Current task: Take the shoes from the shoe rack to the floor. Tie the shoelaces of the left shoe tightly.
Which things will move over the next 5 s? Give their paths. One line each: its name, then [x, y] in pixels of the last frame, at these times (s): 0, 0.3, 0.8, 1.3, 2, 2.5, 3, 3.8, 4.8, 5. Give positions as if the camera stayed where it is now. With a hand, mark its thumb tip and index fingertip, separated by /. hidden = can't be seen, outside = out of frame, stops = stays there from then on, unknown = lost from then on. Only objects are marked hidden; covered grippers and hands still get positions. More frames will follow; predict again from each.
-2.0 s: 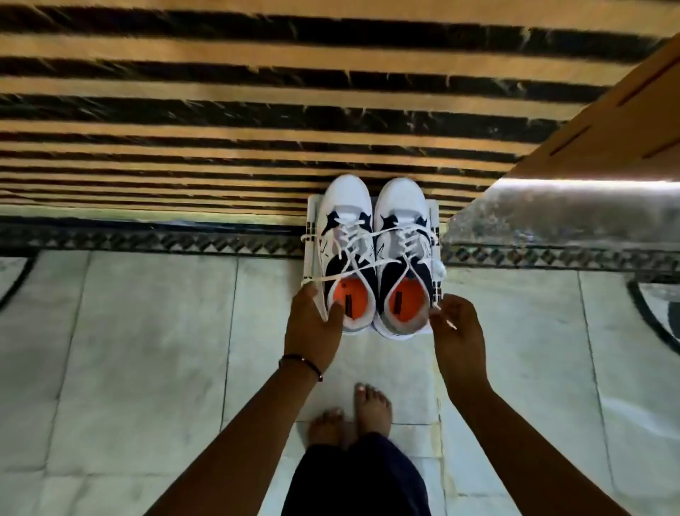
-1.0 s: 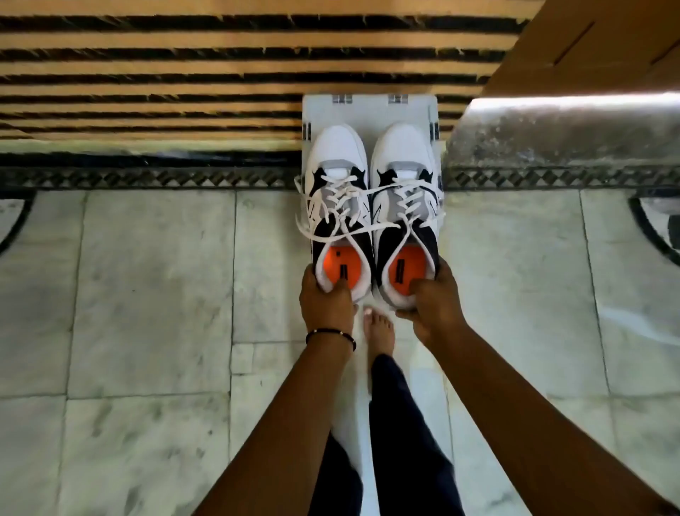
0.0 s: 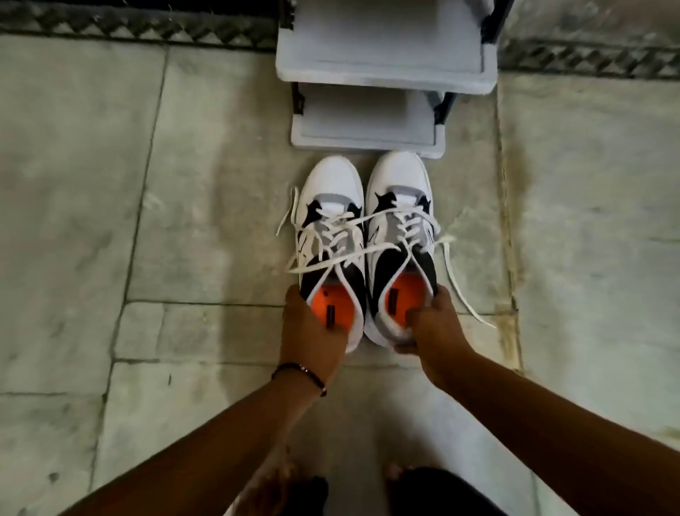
white and black sneaker: [331, 255] [332, 259] [333, 272] [333, 273] [328, 275] stops
white and black sneaker: [401, 250] [397, 258] [389, 312] stops
white shoelace: [334, 236] [333, 238] [338, 244] [338, 244] [338, 244] [336, 236] [336, 234] [337, 219] [337, 229] [336, 230]
white shoelace: [407, 227] [405, 227] [377, 226] [377, 226] [377, 226] [382, 231] [392, 297] stops
left hand: [342, 312]/[317, 286] [325, 305]/[315, 258] [346, 286]/[326, 236] [338, 296]/[325, 226] [356, 198]/[341, 125] [348, 179]/[353, 195] [338, 211]/[323, 184] [335, 215]/[364, 206] [343, 236]/[329, 234] [340, 239]/[329, 231]
right hand: [405, 312]/[415, 282] [402, 305]/[412, 277] [361, 276]/[362, 238] [376, 253]/[385, 196] [383, 247]/[380, 194] [386, 258]/[379, 206] [440, 200]/[441, 166] [325, 253]/[318, 257] [342, 233]/[336, 226] [342, 236]/[338, 229]

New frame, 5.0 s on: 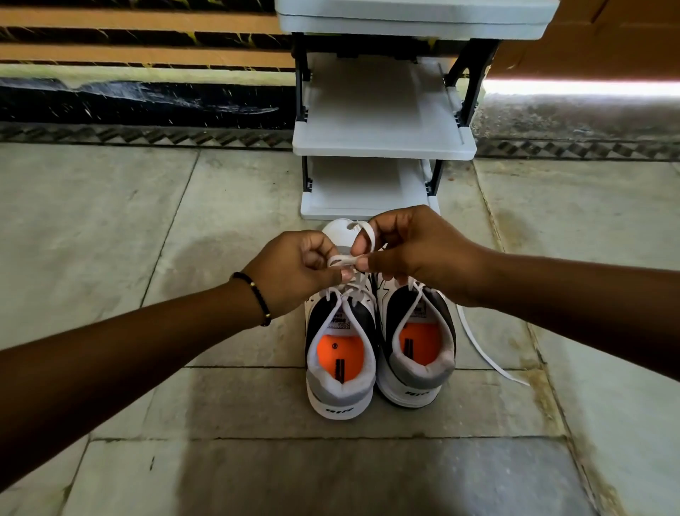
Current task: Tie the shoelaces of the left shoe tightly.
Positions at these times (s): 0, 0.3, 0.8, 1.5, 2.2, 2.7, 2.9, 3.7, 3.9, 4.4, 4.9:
white shoelace: [350, 261] [360, 246] [357, 246] [353, 223] [346, 225] [341, 274] [343, 275] [342, 281] [339, 290] stops
left hand: [353, 272]/[342, 266] [369, 281]/[375, 261] [358, 243]/[364, 248] [349, 220]/[366, 218] [282, 203]/[289, 193] [286, 283]/[282, 251] [318, 275]/[329, 259] [303, 271]/[314, 283] [284, 281]/[292, 294] [265, 294]/[272, 307] [313, 252]/[328, 267]
right hand: [357, 265]/[352, 257] [356, 259]/[357, 256] [379, 238]/[365, 233] [366, 221]/[359, 216] [407, 203]/[408, 213] [412, 229]/[422, 216] [364, 271]/[368, 265] [374, 273]/[368, 273] [381, 282]/[374, 280] [398, 304]/[392, 304] [366, 248]/[358, 264]

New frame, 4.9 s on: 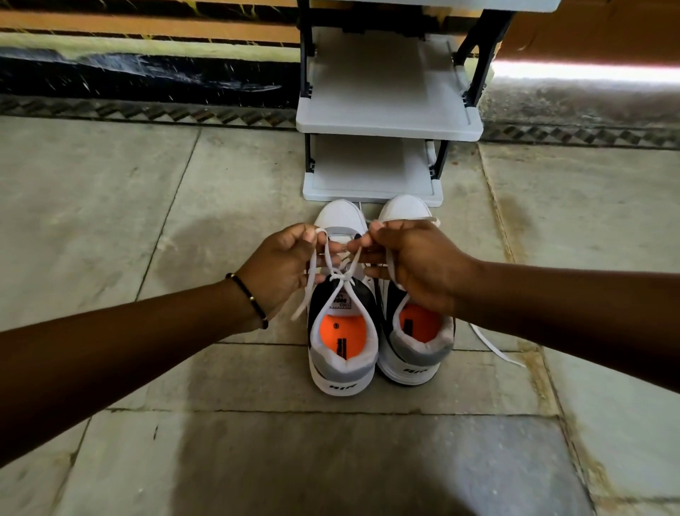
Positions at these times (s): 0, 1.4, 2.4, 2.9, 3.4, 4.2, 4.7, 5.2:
white shoelace: [341, 271] [338, 253] [334, 256] [338, 257] [341, 262] [339, 264] [340, 260] [342, 273]
left hand: [316, 229]/[331, 244] [339, 251]/[333, 245] [334, 240]/[339, 241] [334, 257]/[339, 245] [348, 273]/[343, 246] [331, 239]/[346, 243] [319, 251]/[315, 238] [290, 259]/[307, 256]
right hand: [369, 226]/[360, 241] [348, 254]/[333, 246] [345, 244]/[334, 248] [351, 249]/[340, 253] [358, 256]/[357, 259] [351, 256]/[352, 254] [363, 256]/[355, 254] [415, 282]/[384, 279]

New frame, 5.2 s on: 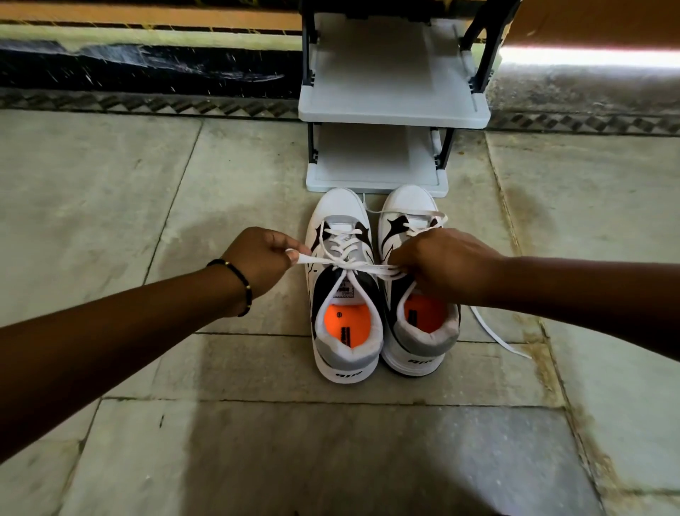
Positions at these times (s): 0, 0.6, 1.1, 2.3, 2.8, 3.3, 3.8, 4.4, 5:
white shoelace: [345, 264] [350, 268] [341, 261] [343, 262] [343, 261] [334, 260] [327, 260] [340, 265] [342, 261]
left hand: [293, 249]/[309, 246] [348, 245]/[339, 254] [316, 236]/[314, 244] [300, 247]/[326, 248] [311, 244]/[327, 248] [318, 265]/[326, 257] [307, 252]/[312, 270] [298, 257]/[313, 272] [303, 248]/[309, 255]
right hand: [419, 272]/[388, 269] [370, 270]/[364, 263] [375, 271]/[380, 269] [369, 270]/[360, 260] [375, 267]/[362, 256] [340, 270]/[349, 246] [333, 262]/[341, 269] [354, 279]/[362, 272] [374, 267]/[368, 261]

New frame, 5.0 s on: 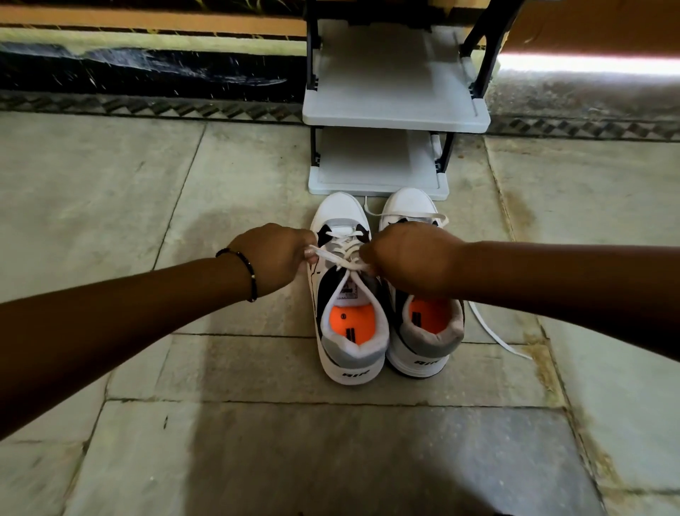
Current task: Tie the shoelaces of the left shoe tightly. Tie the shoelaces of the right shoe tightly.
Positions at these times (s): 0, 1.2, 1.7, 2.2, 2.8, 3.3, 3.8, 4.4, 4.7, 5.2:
white shoelace: [346, 262] [418, 275] stops
white shoelace: [425, 218] [435, 241] [444, 217] [443, 220] [449, 200] [446, 188] [427, 243] [422, 246] [429, 239] [428, 256]
left hand: [307, 249]/[314, 256] [436, 247]/[421, 262] [447, 204]/[457, 203] [451, 218]/[466, 227] [452, 201]/[460, 209] [410, 160]/[431, 160] [391, 221]/[371, 201] [413, 232]/[421, 234] [416, 211]/[424, 216] [360, 235]/[369, 239]
right hand: [377, 268]/[372, 262] [444, 243]/[446, 241] [430, 231]/[426, 240] [450, 206]/[447, 216] [461, 201]/[459, 197] [493, 149]/[492, 166] [471, 199]/[479, 187] [441, 229]/[435, 233] [442, 219]/[442, 225] [491, 246]/[469, 251]

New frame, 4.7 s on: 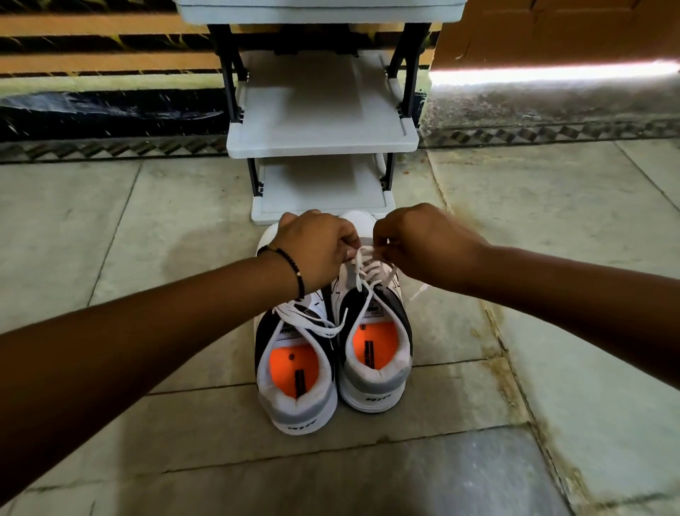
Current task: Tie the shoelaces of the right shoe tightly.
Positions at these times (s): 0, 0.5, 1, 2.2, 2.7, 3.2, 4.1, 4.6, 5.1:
white shoelace: [365, 267] [367, 284] [367, 286] [374, 290] [371, 271] [371, 257] [370, 264] [365, 261] [371, 282]
left hand: [351, 238]/[361, 242] [294, 270]/[307, 272] [330, 287]/[334, 283] [338, 266]/[340, 283] [360, 249]/[380, 248] [368, 265]/[364, 251] [371, 254]/[364, 254] [363, 255]/[377, 259] [372, 269]/[359, 256]
right hand: [376, 244]/[379, 249] [430, 266]/[412, 273] [379, 306]/[390, 294] [399, 259]/[399, 273] [383, 252]/[367, 250] [379, 261]/[376, 246] [377, 262]/[374, 258] [377, 260]/[367, 263] [380, 266]/[375, 271]

